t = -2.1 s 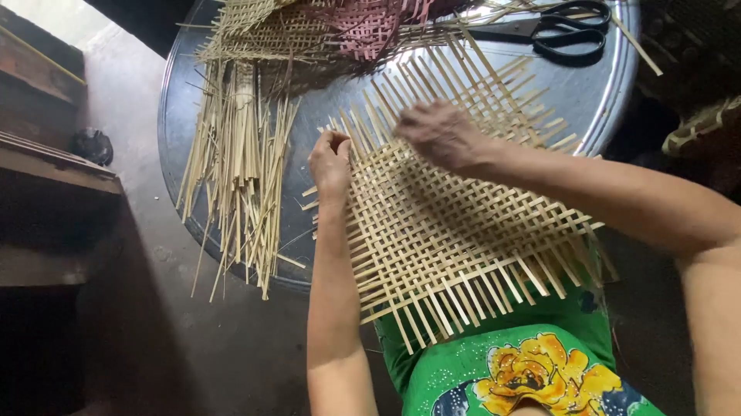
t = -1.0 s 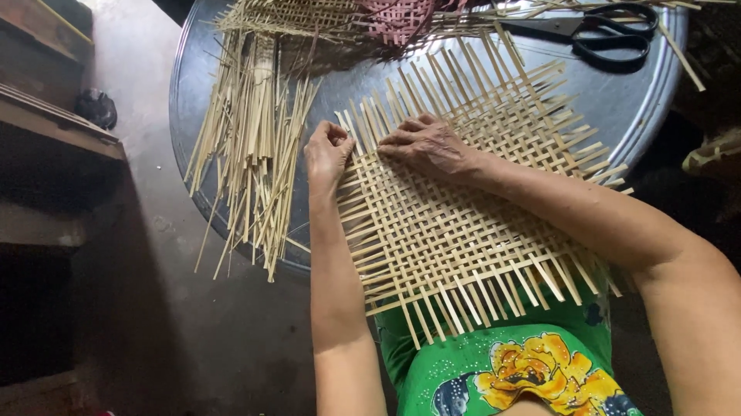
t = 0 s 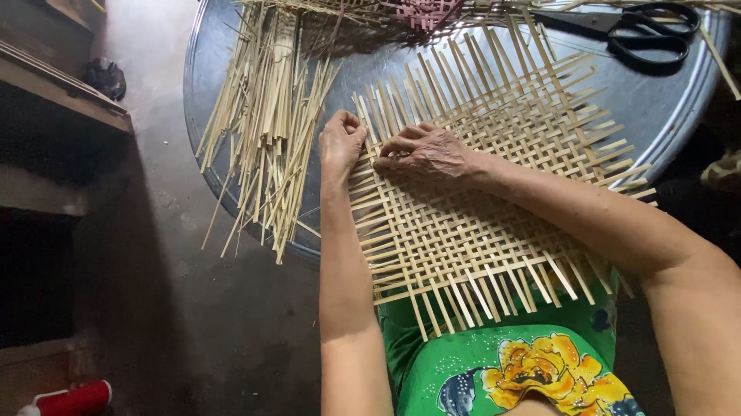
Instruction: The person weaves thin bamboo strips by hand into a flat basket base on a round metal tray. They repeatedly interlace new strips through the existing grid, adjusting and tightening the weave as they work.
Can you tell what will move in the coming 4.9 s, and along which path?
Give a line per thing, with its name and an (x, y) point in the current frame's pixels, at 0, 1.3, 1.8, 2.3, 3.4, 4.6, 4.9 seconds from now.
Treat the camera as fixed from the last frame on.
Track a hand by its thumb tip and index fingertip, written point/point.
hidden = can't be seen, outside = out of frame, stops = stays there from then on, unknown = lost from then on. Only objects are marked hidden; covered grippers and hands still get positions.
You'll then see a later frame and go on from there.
left hand: (365, 132)/(362, 129) (364, 128)/(361, 125) (361, 162)/(364, 155) (357, 168)/(365, 162) (361, 131)/(359, 125) (370, 135)/(366, 129) (384, 129)/(373, 128)
right hand: (392, 172)/(380, 163) (397, 165)/(383, 156) (396, 167)/(383, 161) (389, 194)/(376, 166) (408, 153)/(404, 153) (404, 165)/(379, 162) (414, 149)/(397, 142)

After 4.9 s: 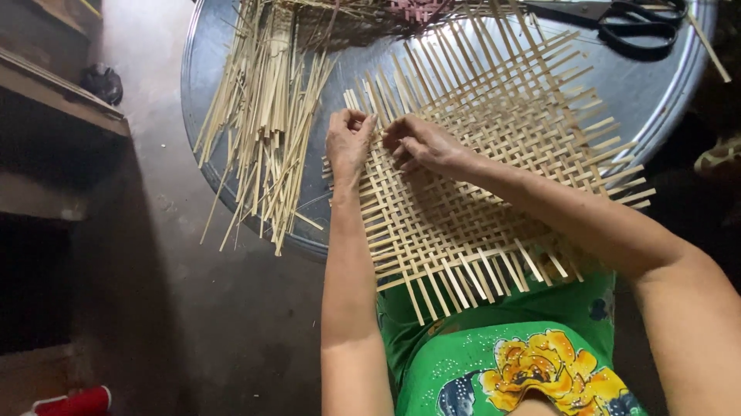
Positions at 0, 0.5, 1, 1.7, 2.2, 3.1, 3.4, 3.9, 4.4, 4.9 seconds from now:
long thin bamboo strip: hidden hidden hidden hidden hidden hidden hidden (268, 79) (347, 104) (399, 92)
left hand: (377, 120)/(367, 120) (375, 123)/(368, 126) (373, 122)/(369, 121) (373, 124)/(367, 127) (362, 117)/(359, 115) (267, 136)/(267, 138) (267, 132)/(250, 130) (275, 142)/(279, 148) (340, 253)/(344, 252) (299, 196)/(305, 189)
right hand: (406, 137)/(389, 131) (397, 139)/(376, 131) (408, 125)/(393, 116) (407, 133)/(390, 125) (400, 136)/(382, 127) (397, 143)/(379, 129) (398, 143)/(378, 132) (399, 141)/(383, 143) (391, 128)/(369, 136) (418, 76)/(401, 107)

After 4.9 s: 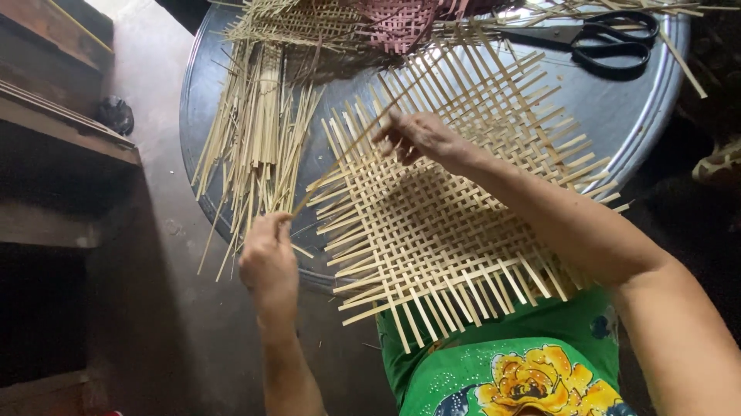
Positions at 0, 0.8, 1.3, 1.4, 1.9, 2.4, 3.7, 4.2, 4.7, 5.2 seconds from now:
long thin bamboo strip: (373, 125) (426, 116) (423, 115) (424, 113) (415, 110) (411, 110) (427, 96) (427, 119) (430, 121) (434, 119)
left hand: (282, 227)/(288, 220) (324, 134)/(327, 136) (332, 118)/(341, 123) (339, 126)/(340, 124) (340, 126)/(333, 121) (324, 117)/(318, 110) (380, 129)/(365, 130) (342, 113)/(348, 121) (340, 109)/(330, 98) (343, 117)/(346, 122)
right hand: (389, 110)/(377, 138) (395, 111)/(401, 109) (406, 110)/(408, 113) (406, 109)/(407, 113) (406, 106)/(407, 108) (391, 102)/(395, 107) (384, 106)/(393, 105) (373, 143)/(369, 134) (360, 99)/(355, 100) (349, 111)/(347, 112)

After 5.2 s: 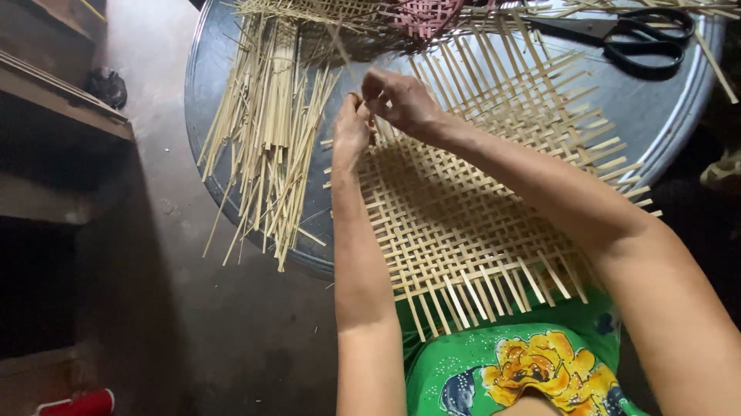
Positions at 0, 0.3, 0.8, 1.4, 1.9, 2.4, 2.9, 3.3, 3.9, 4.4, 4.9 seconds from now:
long thin bamboo strip: (461, 111) (465, 113) (471, 111) (460, 113) (453, 105) (453, 89) (450, 99) stops
left hand: (366, 103)/(368, 109) (366, 112)/(369, 106) (384, 84)/(387, 76) (375, 154)/(358, 130) (380, 155)/(358, 136) (380, 155)/(356, 140) (378, 150)/(353, 136) (379, 151)/(356, 138) (379, 152)/(359, 136) (378, 152)/(358, 136) (384, 153)/(363, 136)
right hand: (373, 97)/(372, 98) (394, 115)/(384, 84) (396, 137)/(392, 130) (384, 141)/(377, 129) (386, 142)/(378, 135) (390, 122)/(388, 124) (392, 126)/(395, 118) (385, 130)/(391, 123) (388, 127)/(392, 119) (386, 125)/(395, 122) (384, 131)/(395, 124)

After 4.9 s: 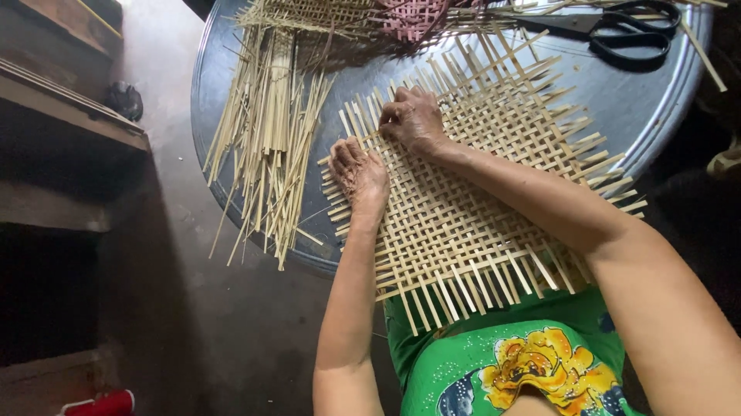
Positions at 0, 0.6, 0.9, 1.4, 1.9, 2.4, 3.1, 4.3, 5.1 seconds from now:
long thin bamboo strip: (442, 98) (455, 100) (454, 105) (454, 114) (453, 117) (448, 113) (447, 111) (450, 105) (451, 112)
left hand: (378, 155)/(357, 140) (394, 135)/(397, 125) (402, 125)/(394, 122) (393, 117)/(391, 120) (384, 117)/(386, 122) (385, 138)/(384, 130) (364, 131)/(372, 120) (406, 107)/(409, 107) (402, 131)/(399, 122)
right hand: (378, 134)/(387, 127) (401, 112)/(401, 113) (411, 129)/(411, 131) (391, 113)/(397, 116) (385, 116)/(390, 111) (393, 117)/(393, 106) (407, 128)/(402, 118) (405, 83)/(399, 87) (423, 124)/(422, 116)

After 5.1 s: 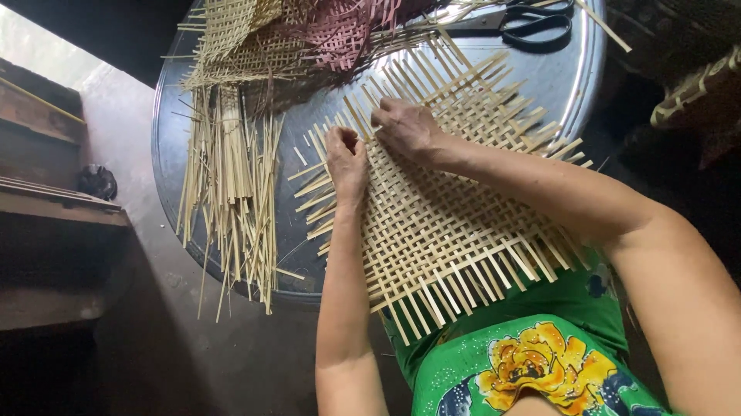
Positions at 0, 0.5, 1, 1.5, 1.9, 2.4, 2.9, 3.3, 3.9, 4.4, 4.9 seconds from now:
left hand: (362, 144)/(357, 136) (373, 133)/(375, 129) (399, 122)/(394, 120) (373, 106)/(376, 113) (372, 111)/(375, 114) (380, 124)/(378, 123) (383, 135)/(384, 128) (382, 126)/(383, 118) (382, 131)/(386, 115) (388, 127)/(388, 117) (381, 132)/(389, 104)
right hand: (381, 134)/(378, 126) (398, 128)/(396, 126) (411, 122)/(402, 126) (381, 102)/(377, 106) (367, 97)/(375, 103) (379, 112)/(382, 109) (394, 122)/(391, 114) (391, 109)/(394, 117) (376, 59)/(374, 62) (385, 100)/(382, 89) (395, 82)/(397, 87)

